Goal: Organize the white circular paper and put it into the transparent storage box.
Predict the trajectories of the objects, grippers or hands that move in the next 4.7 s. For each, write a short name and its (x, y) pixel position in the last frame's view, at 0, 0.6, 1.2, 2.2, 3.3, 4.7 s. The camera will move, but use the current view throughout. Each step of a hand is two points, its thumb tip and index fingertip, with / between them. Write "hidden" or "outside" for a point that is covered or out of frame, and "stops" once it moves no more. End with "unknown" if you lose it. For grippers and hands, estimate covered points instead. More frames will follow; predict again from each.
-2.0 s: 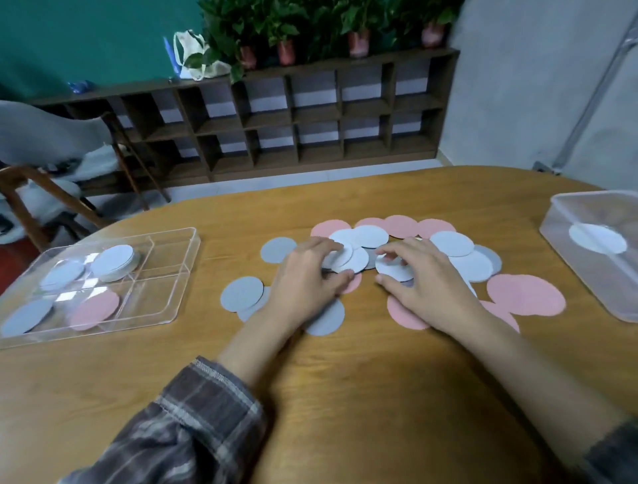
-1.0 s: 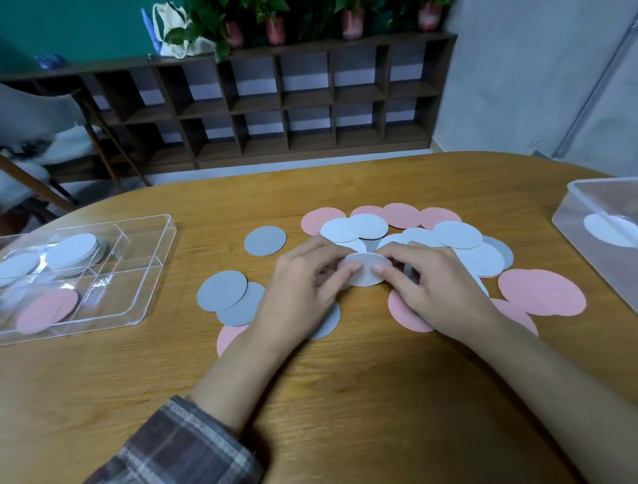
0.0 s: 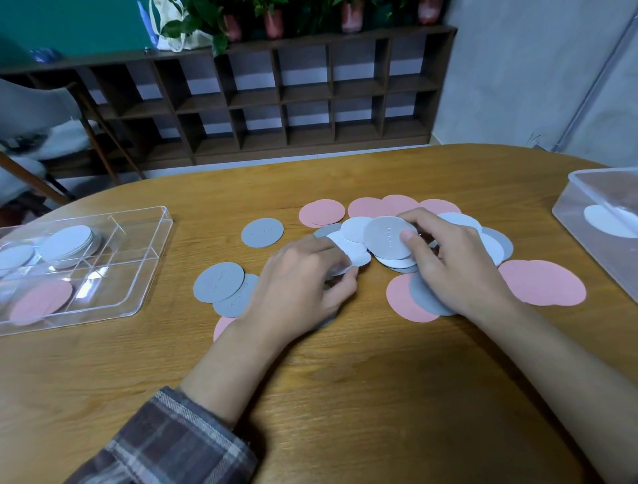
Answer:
stack of white paper circles: (390, 237) (379, 245) (388, 241) (392, 239) (413, 228) (388, 242)
white paper circle: (338, 260) (363, 255) hidden hidden hidden hidden
white paper circle: (358, 229) (358, 229) (358, 229) (358, 229) (361, 244) (386, 243)
left hand: (353, 266)/(341, 272) (338, 246)/(338, 248) (356, 270)/(346, 239) (338, 237)/(339, 235) (366, 264)/(358, 235) (372, 243)/(359, 253)
right hand: (408, 232)/(392, 229) (401, 237)/(379, 234) (407, 233)/(392, 227) (412, 232)/(390, 223) (432, 219)/(417, 212) (406, 234)/(389, 222)

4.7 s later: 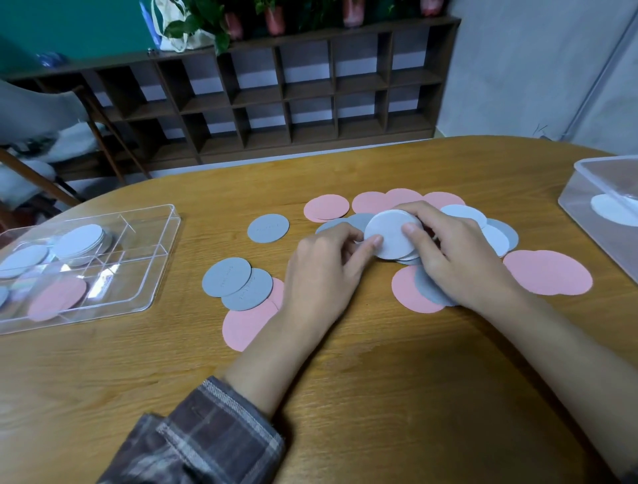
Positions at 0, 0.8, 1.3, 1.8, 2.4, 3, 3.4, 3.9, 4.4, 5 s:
stack of white paper circles: (392, 234) (442, 206) (425, 217) (415, 223) (389, 239) (421, 215) (420, 217) (407, 224) (391, 244) (423, 219)
white paper circle: hidden (406, 246) (396, 260) (376, 249) (388, 238) hidden hidden hidden hidden hidden
white paper circle: hidden hidden hidden (397, 266) (397, 266) (395, 258) (398, 257) (386, 245) (390, 249) hidden
left hand: (376, 236)/(363, 246) (413, 262)/(403, 238) (403, 277)/(391, 260) (364, 232)/(367, 237) (368, 236)/(367, 227) (400, 274)/(390, 246) (399, 266)/(388, 259) (372, 233)/(372, 223) (370, 239)/(368, 228) (387, 249)/(380, 236)
right hand: (410, 226)/(392, 215) (463, 199)/(447, 194) (444, 209)/(426, 204) (436, 213)/(417, 206) (418, 219)/(387, 212) (438, 210)/(421, 199) (435, 213)/(418, 200) (426, 218)/(403, 207) (411, 228)/(384, 218) (439, 210)/(424, 206)

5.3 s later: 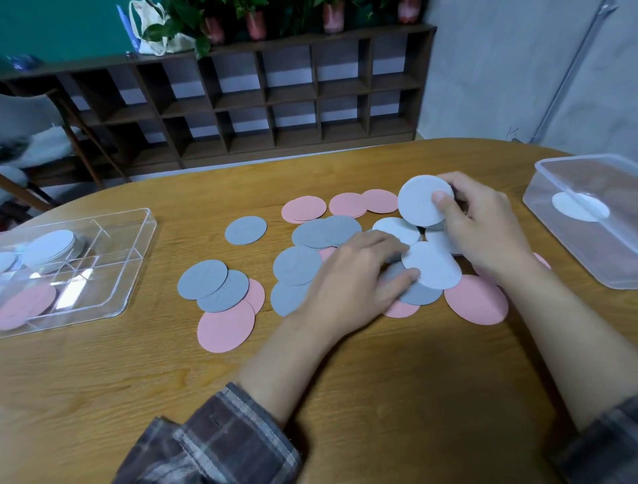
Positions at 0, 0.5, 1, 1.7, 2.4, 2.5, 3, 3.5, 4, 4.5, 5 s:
stack of white paper circles: (426, 201) (435, 216) (426, 235) (405, 244) (435, 218) (435, 218) (426, 224) (410, 240) (409, 242) (432, 227) (428, 227)
white paper circle: (428, 261) (418, 273) (402, 268) (403, 249) hidden hidden hidden hidden hidden hidden hidden
white paper circle: (438, 271) (438, 271) (438, 271) (438, 271) (441, 281) (437, 282) (426, 255) (410, 249) (409, 249) hidden hidden
white paper circle: (396, 232) (396, 232) (396, 232) (396, 232) (396, 232) (396, 232) hidden hidden hidden (386, 249) (391, 247)
left hand: (413, 268)/(404, 250) (427, 289)/(414, 266) (408, 255)/(400, 267) (385, 237)/(380, 231) (433, 301)/(429, 270) (429, 298)/(425, 272) (401, 247)/(404, 250) (383, 244)/(387, 217) (385, 237)/(386, 224) (388, 255)/(378, 241) (369, 226)/(369, 231)
right hand: (440, 193)/(426, 188) (450, 208)/(435, 199) (441, 228)/(424, 210) (430, 230)/(402, 218) (451, 217)/(434, 196) (451, 216)/(435, 197) (446, 218)/(419, 206) (437, 226)/(405, 209) (419, 237)/(403, 210) (444, 222)/(432, 206) (439, 223)/(426, 212)

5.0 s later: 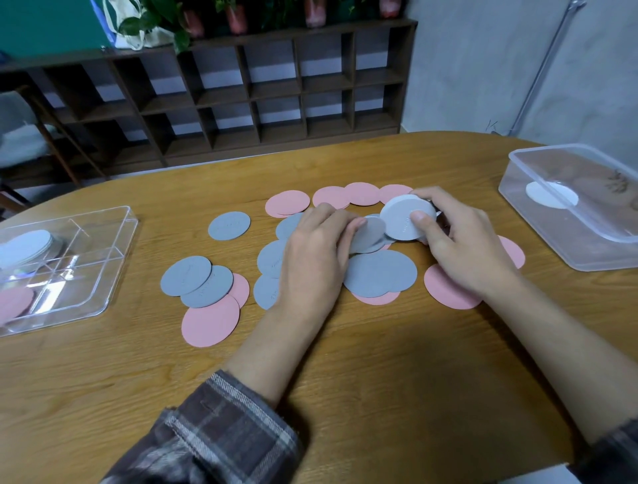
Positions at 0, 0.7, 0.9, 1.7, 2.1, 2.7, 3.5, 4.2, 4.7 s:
stack of white paper circles: (408, 218) (383, 232) (384, 233) (477, 211) (475, 208) (472, 205) (447, 225) (463, 214) (467, 212)
white paper circle: (366, 234) (383, 234) hidden hidden hidden hidden hidden hidden hidden
white paper circle: (415, 206) (415, 206) (415, 206) (415, 206) (414, 211) (413, 214) (445, 230) hidden hidden
white paper circle: hidden hidden hidden (435, 227) (435, 227) (435, 227) (424, 224) (414, 221) (417, 224)
left hand: (350, 217)/(351, 223) (366, 231)/(364, 218) (364, 229)/(362, 221) (421, 241)/(413, 212) (423, 240)/(425, 237) (424, 234)/(426, 235) (425, 222)/(423, 202) (425, 233)/(415, 205) (417, 228)/(412, 228)
right hand: (418, 213)/(405, 202) (397, 228)/(381, 197) (395, 231)/(382, 197) (489, 212)/(481, 193) (489, 209)/(483, 192) (486, 208)/(478, 191) (477, 212)/(450, 190) (471, 216)/(465, 193) (477, 216)/(468, 192)

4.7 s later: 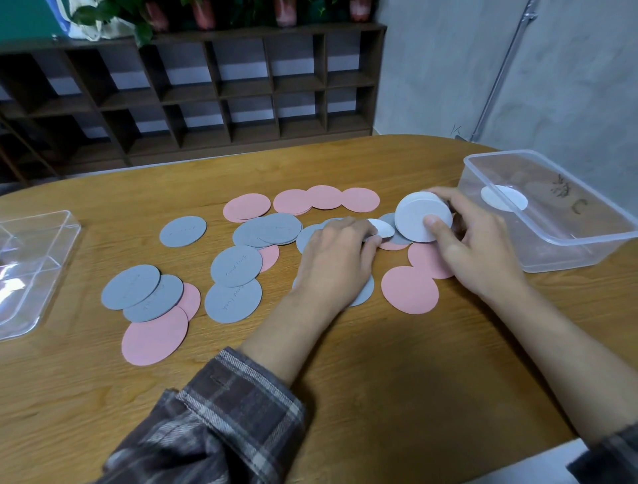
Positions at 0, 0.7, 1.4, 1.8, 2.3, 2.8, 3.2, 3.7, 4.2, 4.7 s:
stack of white paper circles: (423, 217) (417, 218) (397, 231) (398, 232) (395, 235) (375, 245) (238, 269) outside outside outside
white paper circle: (376, 229) (390, 232) (396, 237) hidden hidden hidden hidden hidden hidden hidden
left hand: (374, 233)/(371, 233) (373, 219)/(370, 223) (385, 221)/(379, 215) (384, 224)/(369, 228) (380, 237)/(369, 215) (352, 250)/(349, 253) (210, 278)/(213, 271) outside outside outside
right hand: (431, 220)/(423, 197) (427, 220)/(414, 190) (406, 229)/(404, 191) (407, 235)/(398, 217) (405, 239)/(394, 215) (386, 248)/(375, 219) (252, 274)/(253, 253) (27, 283)/(21, 260) outside outside

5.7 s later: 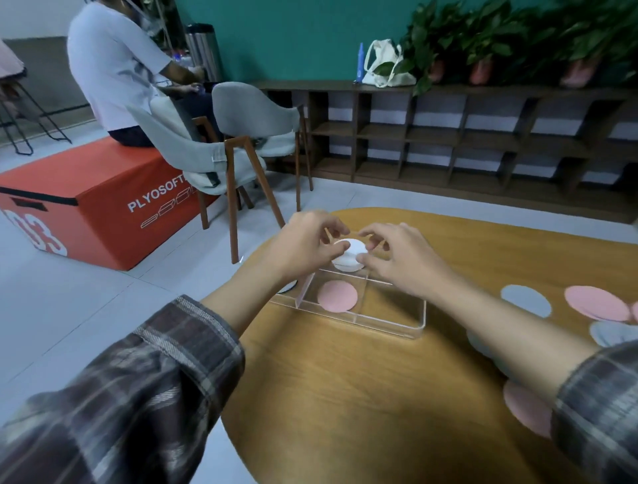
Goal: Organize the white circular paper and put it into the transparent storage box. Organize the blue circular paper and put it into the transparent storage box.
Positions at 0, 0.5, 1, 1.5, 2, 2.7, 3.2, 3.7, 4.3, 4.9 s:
blue paper circle: (492, 339) (492, 339) (497, 342) (514, 339) (567, 350) (589, 346) (581, 348) (592, 349) (614, 344) (612, 344)
blue paper circle: (524, 363) (524, 363) (524, 363) (524, 363) (524, 363) (527, 342) (562, 349) (595, 352) (618, 346) (617, 346)
blue paper circle: (525, 300) (525, 300) (525, 300) (525, 300) (525, 300) (525, 300) (525, 300) (525, 300) (533, 314) (579, 338)
left hand: (346, 244)/(346, 237) (512, 322)/(504, 299) (537, 378)/(516, 340) (528, 344)/(520, 346) (564, 343)/(552, 334) (547, 334)/(538, 342) (559, 343)/(555, 333) (581, 343)/(562, 334) (554, 328)/(536, 317) (567, 320)/(569, 322)
right hand: (357, 254)/(357, 236) (539, 341)/(536, 309) (582, 386)/(579, 351) (566, 378)/(563, 340) (607, 358)/(598, 360) (627, 352)/(609, 338) (629, 355)/(600, 343) (630, 354)/(616, 342) outside/(637, 330) outside/(624, 328)

